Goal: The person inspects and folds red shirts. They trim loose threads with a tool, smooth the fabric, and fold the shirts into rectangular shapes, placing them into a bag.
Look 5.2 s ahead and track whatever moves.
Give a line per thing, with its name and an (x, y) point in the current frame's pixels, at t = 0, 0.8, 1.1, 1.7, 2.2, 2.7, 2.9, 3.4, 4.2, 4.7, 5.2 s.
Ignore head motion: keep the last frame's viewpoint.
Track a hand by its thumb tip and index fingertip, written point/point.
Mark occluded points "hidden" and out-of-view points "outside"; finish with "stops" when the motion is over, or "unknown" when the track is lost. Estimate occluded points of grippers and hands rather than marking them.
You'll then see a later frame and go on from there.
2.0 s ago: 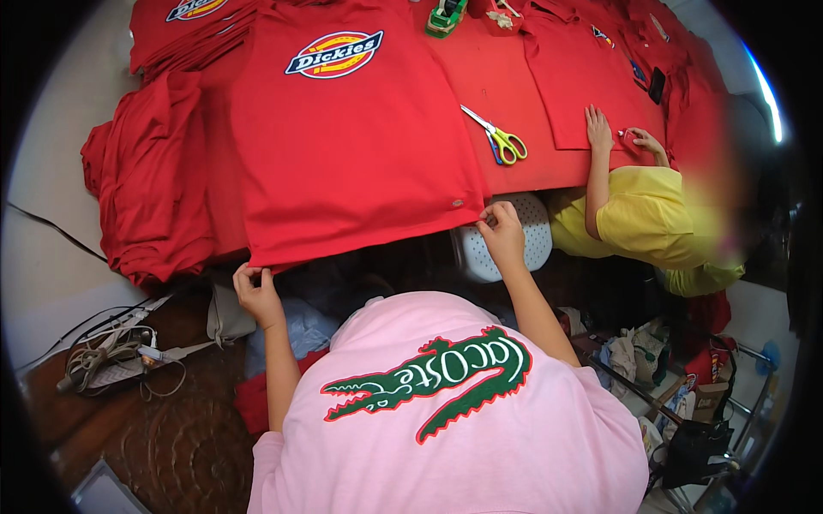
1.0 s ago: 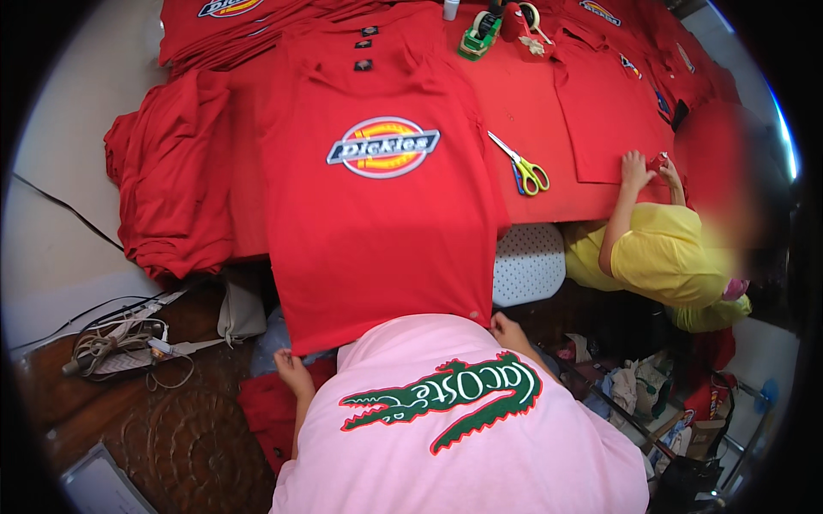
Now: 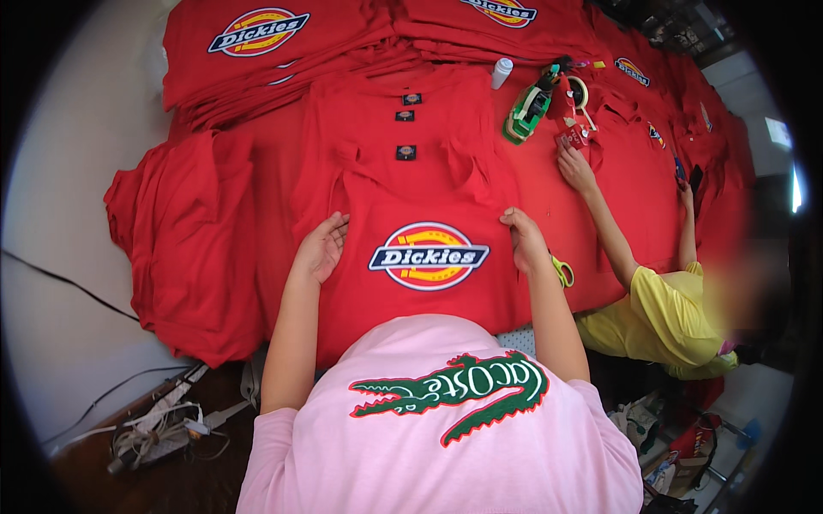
red Dickies tank top: (424, 276) (411, 269) (412, 262) (420, 214) (414, 230) (424, 230) (417, 219) (419, 225) (423, 215) (438, 233) (458, 240)
left hand: (335, 213)/(349, 216) (311, 230)/(314, 228) (317, 222)/(339, 221) (298, 93)/(346, 105) (323, 129)/(332, 137) (329, 133)/(358, 157) (283, 109)/(337, 110) (292, 114)/(344, 121) (311, 117)/(366, 130) (471, 297)/(459, 265) (494, 309)/(481, 242)
right hand: (505, 212)/(499, 214) (498, 199)/(483, 208) (496, 206)/(462, 205) (528, 87)/(473, 104) (493, 109)/(461, 121) (485, 112)/(458, 120) (485, 109)/(457, 122) (502, 110)/(467, 119) (478, 102)/(457, 132) (487, 252)/(427, 244) (548, 247)/(497, 130)

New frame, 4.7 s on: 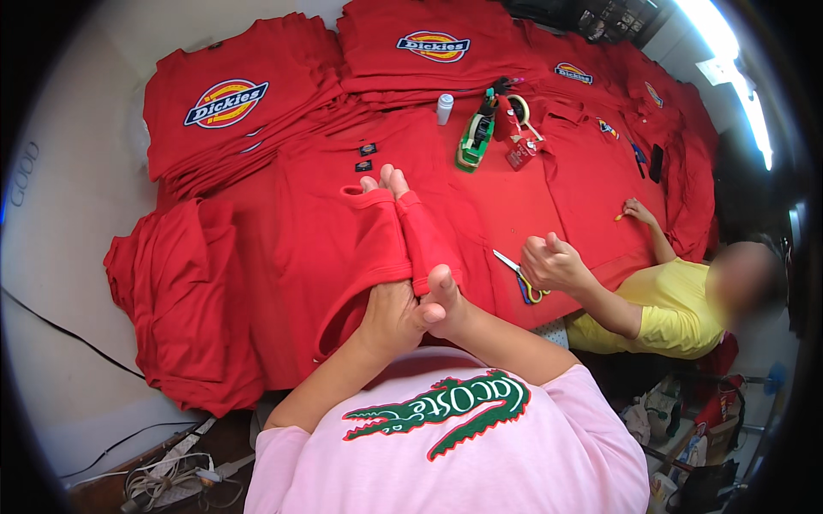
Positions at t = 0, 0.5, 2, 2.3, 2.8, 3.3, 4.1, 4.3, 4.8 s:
red Dickies tank top: (392, 263) (403, 265) (395, 290) (396, 287) (395, 309) stops
blue thread snips: (523, 289) (523, 289) (523, 282) (525, 259) (364, 245) (399, 227) (396, 213) (395, 224) (391, 243)
yellow-handled scissors: (522, 275) (522, 275) (526, 269) (522, 247) stops
left hand: (422, 310)/(423, 291) (446, 318)/(438, 267) (289, 210)/(288, 204) (306, 195)/(303, 188) (349, 231)/(355, 230) (371, 255)/(366, 240) (374, 251)/(372, 245) (362, 240)/(362, 238) (368, 242)/(366, 238)
right hand: (435, 271)/(390, 277) (474, 252)/(427, 165) (522, 291)/(530, 285) (526, 267)/(528, 265) (363, 243)/(363, 220) (378, 234)/(376, 234) (380, 226)/(381, 235) (391, 236)/(400, 234) (386, 254)/(388, 253)

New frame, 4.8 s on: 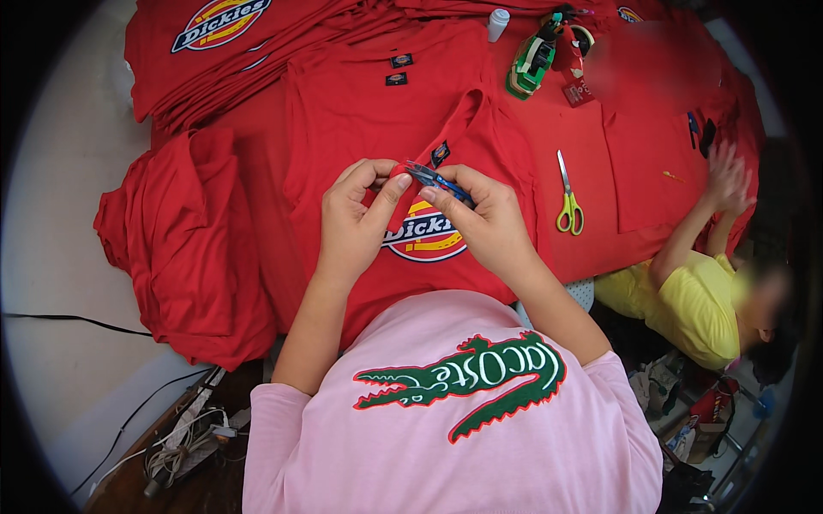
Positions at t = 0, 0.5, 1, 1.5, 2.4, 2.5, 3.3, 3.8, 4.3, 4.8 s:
blue thread snips: (440, 184) (447, 187) (446, 184) (451, 188) (442, 174) (431, 168) (438, 169) (422, 165) (468, 161) (442, 184)
right hand: (428, 194)/(428, 190) (435, 195)/(433, 189) (437, 194)/(434, 186) (439, 193)/(432, 193) (434, 176)/(430, 182) (436, 172)/(428, 184) (426, 179)/(425, 173) (431, 170)/(424, 185) (467, 155)/(448, 159) (421, 187)/(421, 186)

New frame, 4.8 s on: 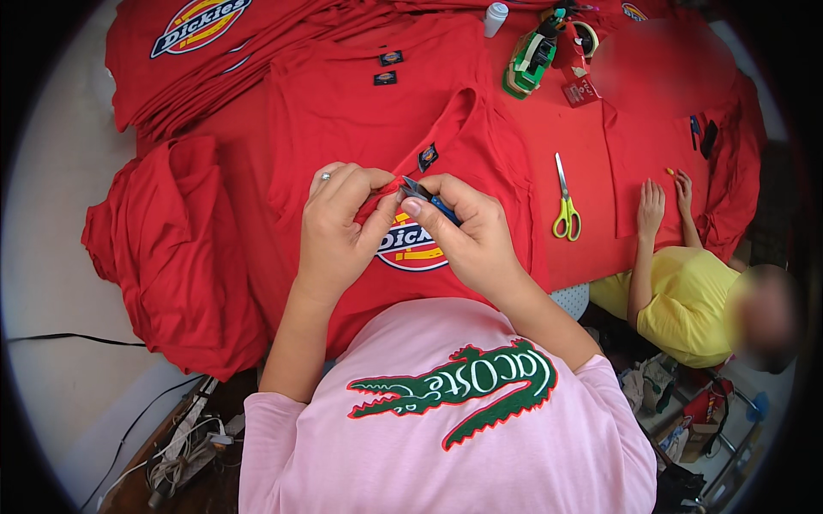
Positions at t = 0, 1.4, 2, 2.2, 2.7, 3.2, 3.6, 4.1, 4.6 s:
red Dickies tank top: (414, 254) (415, 250) (419, 254) (418, 254) (419, 255) (422, 253) (427, 247) (427, 222) (409, 211)
blue thread snips: (431, 200) (487, 281) (443, 205) (441, 203) (442, 202) (478, 173) (521, 237) (524, 86) (527, 93)
left hand: (394, 194)/(386, 184) (401, 197)/(395, 189) (402, 196)/(396, 189) (401, 196)/(395, 189) (402, 195)/(396, 188) (409, 196)/(399, 179) (385, 189)/(365, 168) (309, 122)/(301, 113) (288, 122)/(277, 109)
right hand: (408, 205)/(409, 202) (445, 323)/(448, 310) (423, 214)/(433, 197) (422, 212)/(426, 202) (422, 208)/(424, 198) (430, 173)/(431, 147) (517, 192)/(491, 224) (494, 80)/(501, 78) (507, 91)/(500, 72)

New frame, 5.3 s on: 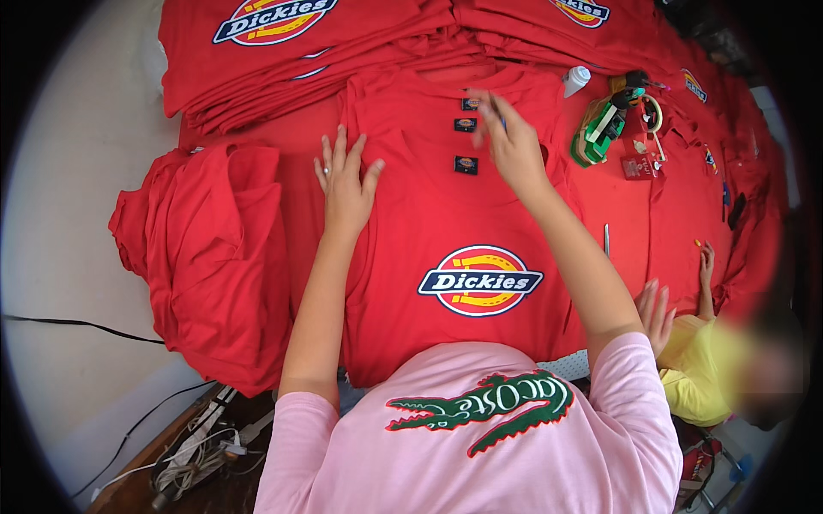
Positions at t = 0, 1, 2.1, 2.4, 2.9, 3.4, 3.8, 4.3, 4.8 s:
red Dickies tank top: (473, 270) (476, 317) (477, 323) stops
blue thread snips: (499, 118) (495, 274) (525, 279) (533, 282) (525, 275) (511, 284) (542, 271) (524, 295) (526, 294)
left hand: (388, 166)/(362, 132) (451, 268)/(454, 246) (481, 274)/(481, 253) (483, 266)/(480, 247) (480, 272)/(482, 256) (484, 289)/(487, 268) stops
right hand: (483, 109)/(476, 100) (476, 274)/(471, 257) (506, 277)/(509, 264) (512, 281)/(517, 266) (506, 280)/(513, 262) (500, 287)/(506, 274) (519, 273)/(517, 263) (506, 305)/(522, 288) (507, 302)/(517, 287)

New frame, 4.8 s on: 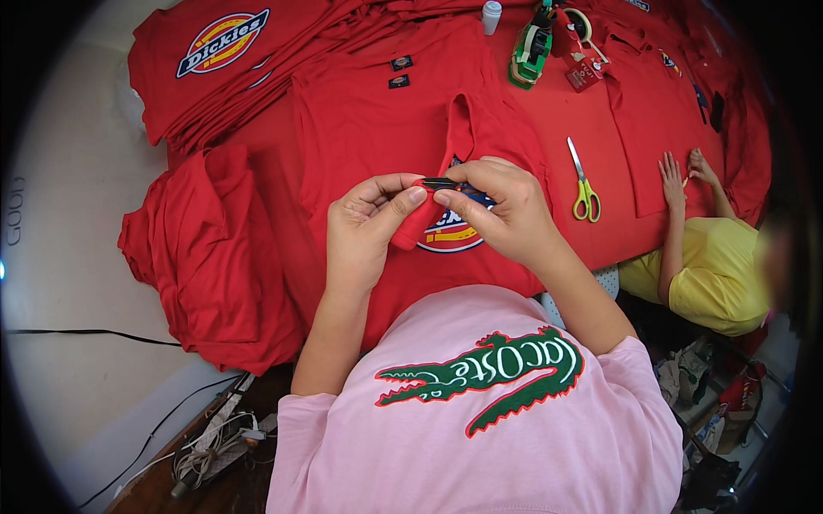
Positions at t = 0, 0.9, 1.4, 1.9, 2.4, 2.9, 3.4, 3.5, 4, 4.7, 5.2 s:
red Dickies tank top: (446, 249) (443, 244) (444, 246) (443, 246) (443, 245) (444, 243) (447, 219) (447, 219) (443, 214) (444, 200) (442, 216)
blue thread snips: (460, 189) (456, 188) (460, 189) (456, 190) (453, 189) (476, 172) (532, 89) (532, 91) (477, 107) hidden hidden
left hand: (415, 190)/(416, 177) (417, 190)/(419, 177) (414, 187)/(416, 175) (415, 186)/(415, 172) (414, 190)/(415, 177) (413, 190)/(414, 175) (328, 132)/(341, 119) (302, 125)/(308, 113) (331, 141)/(329, 142) (285, 101)/(317, 93) (386, 207)/(376, 184)
right hand: (441, 200)/(451, 187) (444, 196)/(454, 185) (445, 199)/(450, 184) (440, 197)/(445, 188) (437, 196)/(443, 190) (440, 175)/(441, 155) (519, 82)/(511, 104) (521, 88)/(512, 104) (461, 116)/(476, 123) (523, 56)/(517, 58) (499, 162)/(486, 139)

